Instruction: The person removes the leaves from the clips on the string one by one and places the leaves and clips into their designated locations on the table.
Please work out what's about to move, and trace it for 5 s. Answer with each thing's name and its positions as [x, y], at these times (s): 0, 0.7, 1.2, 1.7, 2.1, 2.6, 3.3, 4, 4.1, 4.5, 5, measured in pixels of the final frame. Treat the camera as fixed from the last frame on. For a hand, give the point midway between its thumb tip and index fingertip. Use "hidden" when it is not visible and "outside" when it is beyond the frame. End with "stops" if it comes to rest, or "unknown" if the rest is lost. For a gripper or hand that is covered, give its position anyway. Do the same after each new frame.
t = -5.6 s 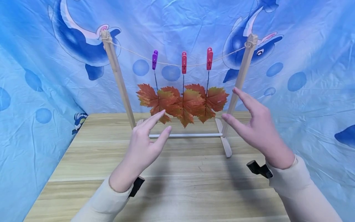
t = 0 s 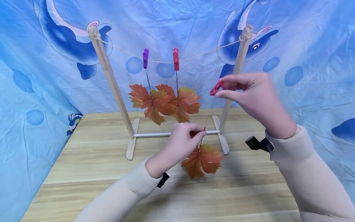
orange maple leaf: [201, 161] [174, 171] [161, 175] [153, 180] [152, 183] [150, 186] [151, 187] [151, 187] [148, 186] stops
red clothespin: [216, 88] [207, 117] [203, 129] [201, 137] [200, 142] [200, 144] stops
left hand: [204, 134] [177, 141] [163, 142] [156, 145] [154, 150] [151, 156] [152, 160] [155, 155] [155, 151] [158, 141] [158, 132]
right hand: [214, 90] [206, 116] [204, 131] [202, 139] [202, 145] [201, 147] [202, 150] [201, 148] [201, 146] [200, 137] [200, 126]

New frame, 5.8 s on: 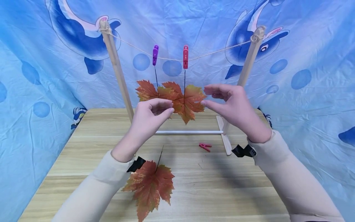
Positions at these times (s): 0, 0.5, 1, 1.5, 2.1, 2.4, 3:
left hand: [169, 107] [175, 91] [180, 78] [182, 72] [185, 74] stops
right hand: [200, 96] [196, 73] [191, 50] [184, 49] [179, 53] [180, 51] [184, 42]

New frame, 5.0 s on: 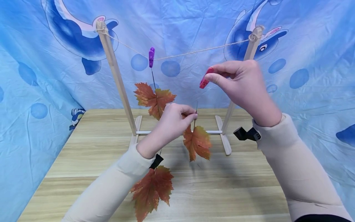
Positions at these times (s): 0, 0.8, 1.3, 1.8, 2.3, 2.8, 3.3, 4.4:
orange maple leaf: [196, 142] [190, 154] [180, 158] [167, 166] [155, 173] [150, 178] [148, 183] [148, 186]
red clothespin: [206, 79] [209, 97] [207, 111] [205, 120] [201, 132] [201, 140] [200, 147] [202, 154]
left hand: [195, 117] [190, 126] [181, 129] [170, 134] [157, 140] [149, 143] [146, 146] [147, 155]
right hand: [204, 74] [205, 99] [204, 114] [201, 121] [201, 133] [200, 141] [200, 150] [202, 159]

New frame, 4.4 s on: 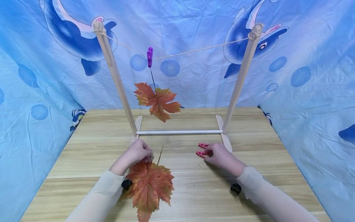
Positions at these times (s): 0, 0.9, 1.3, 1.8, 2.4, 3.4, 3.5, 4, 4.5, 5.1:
left hand: [147, 155] [153, 142] [154, 138] [153, 132] [149, 120] [141, 84] [141, 80] [144, 72] [148, 72] [149, 73]
right hand: [202, 159] [201, 149] [198, 143] [194, 138] [183, 122] [169, 83] [168, 79] [156, 58] [145, 49] [140, 59]

